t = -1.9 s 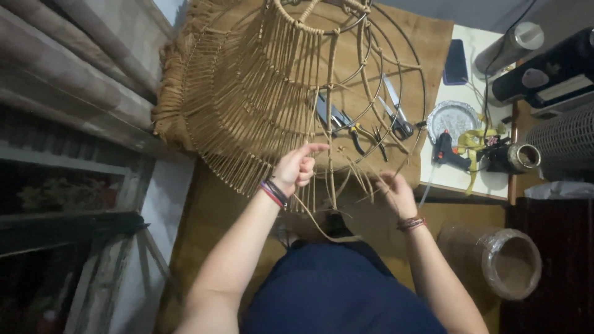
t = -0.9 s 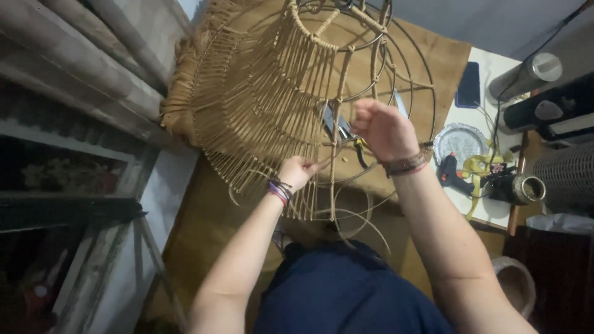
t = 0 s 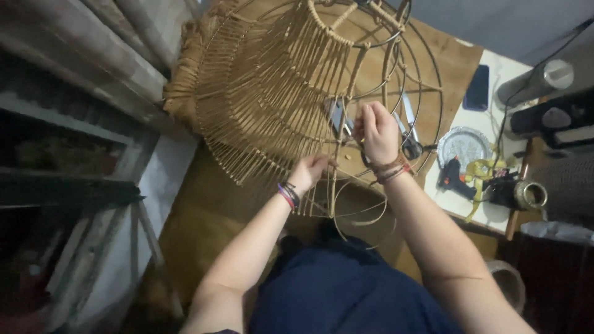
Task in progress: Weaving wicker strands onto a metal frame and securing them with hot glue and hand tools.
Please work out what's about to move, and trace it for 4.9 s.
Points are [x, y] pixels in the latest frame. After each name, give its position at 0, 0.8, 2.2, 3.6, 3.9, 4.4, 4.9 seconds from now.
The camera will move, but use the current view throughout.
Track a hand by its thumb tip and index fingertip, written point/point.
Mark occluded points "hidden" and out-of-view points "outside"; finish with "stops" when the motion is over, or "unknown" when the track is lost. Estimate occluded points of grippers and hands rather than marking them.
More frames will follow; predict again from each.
long tan wicker strand: [355, 197] [335, 203] [331, 180] [328, 193] [339, 187] [338, 195] [339, 199]
left hand: [331, 160]/[335, 163] [326, 156]/[325, 175] [327, 163]/[315, 168] [323, 151]/[333, 170] [330, 163]/[325, 166] [326, 167]/[321, 168] [322, 156]/[324, 165]
right hand: [361, 106]/[354, 117] [351, 208]/[351, 206] [376, 114]/[363, 119] [346, 209]/[351, 209] [366, 134]/[352, 133] [367, 134]/[348, 132] [347, 102]/[343, 92]

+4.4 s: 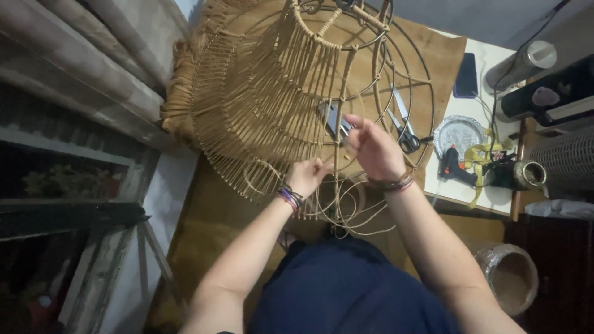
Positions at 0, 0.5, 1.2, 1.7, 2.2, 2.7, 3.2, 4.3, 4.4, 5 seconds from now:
long tan wicker strand: [342, 195] [343, 198] [340, 195] [334, 196] [342, 194] [329, 155] [338, 172] [341, 185] [339, 189] [353, 212]
left hand: [327, 169]/[322, 170] [323, 159]/[325, 167] [312, 171]/[321, 173] [315, 183]/[323, 163] [330, 181]/[321, 159] [335, 175]/[321, 158] [339, 169]/[329, 149] [330, 208]/[331, 216] [330, 207]/[330, 215] [332, 202]/[336, 194]
right hand: [363, 133]/[345, 132] [341, 104]/[336, 94] [331, 97]/[337, 99] [333, 104]/[336, 96] [344, 130]/[338, 127] [327, 128]/[322, 121] [324, 116]/[321, 108] [348, 127]/[350, 127] [360, 133]/[355, 135] [352, 241]/[357, 243]

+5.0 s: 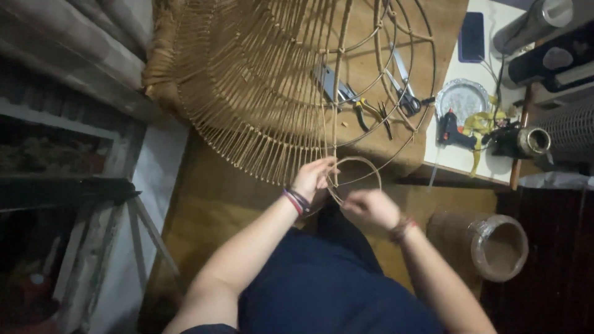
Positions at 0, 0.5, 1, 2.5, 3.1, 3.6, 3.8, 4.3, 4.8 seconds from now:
long tan wicker strand: [348, 176] [327, 182] [346, 186] [324, 200] [330, 165] [320, 150] [313, 141] [318, 144] [328, 195]
left hand: [326, 167]/[330, 159] [323, 169]/[323, 169] [323, 159]/[332, 174] [315, 169]/[326, 175] [314, 172]/[315, 183] [308, 173]/[317, 182] [307, 171]/[315, 182] [308, 172]/[315, 184] [317, 174]/[330, 184]
right hand: [347, 205]/[352, 208] [349, 131]/[335, 136] [349, 217]/[353, 220] [337, 197]/[334, 199] [356, 113]/[353, 131] [325, 147]/[319, 156] [316, 98]/[320, 118] [338, 88]/[329, 92] [356, 210]/[360, 214]

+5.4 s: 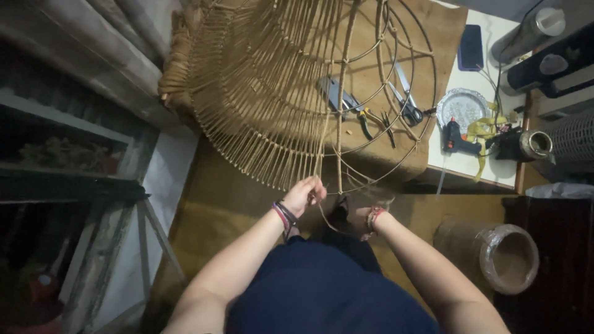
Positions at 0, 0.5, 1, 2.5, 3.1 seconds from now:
long tan wicker strand: [329, 199] [332, 202] [336, 194] [328, 154] [348, 208]
right hand: [347, 220]/[347, 218] [336, 215]/[337, 213] [340, 214]/[349, 217] [358, 151]/[343, 146] [359, 163]/[355, 153]

